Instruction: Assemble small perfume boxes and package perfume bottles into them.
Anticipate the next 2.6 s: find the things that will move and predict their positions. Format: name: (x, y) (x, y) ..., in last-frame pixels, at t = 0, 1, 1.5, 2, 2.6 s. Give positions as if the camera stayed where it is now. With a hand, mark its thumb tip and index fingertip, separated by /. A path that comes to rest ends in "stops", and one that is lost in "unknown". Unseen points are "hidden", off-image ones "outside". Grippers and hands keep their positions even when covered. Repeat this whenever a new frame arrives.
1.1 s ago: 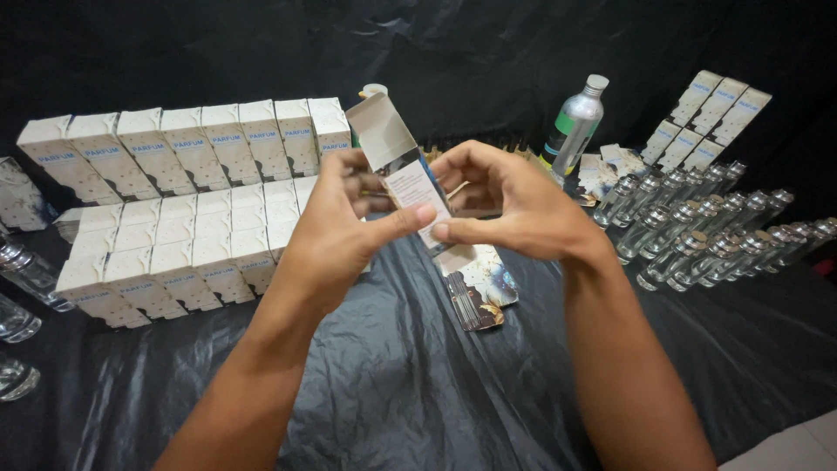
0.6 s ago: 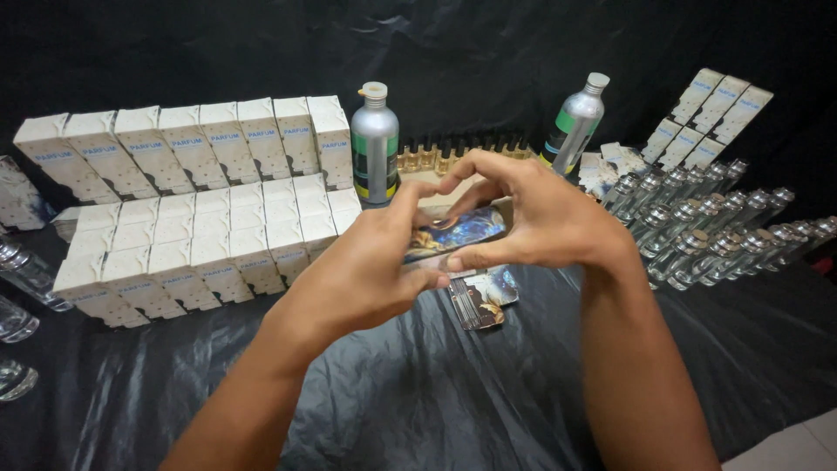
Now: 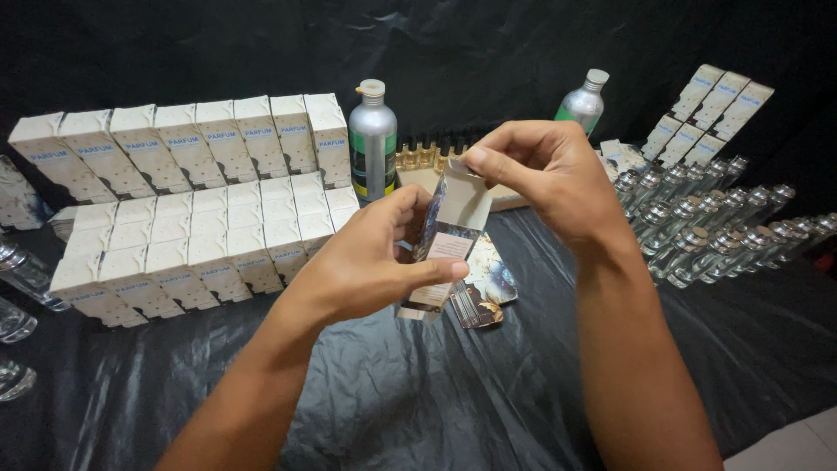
left hand: (468, 269)/(452, 227) (477, 278)/(449, 222) stops
right hand: (465, 158)/(464, 172) (464, 179)/(449, 176) (446, 178)/(451, 182) (446, 181)/(454, 184) (489, 188)/(452, 168)

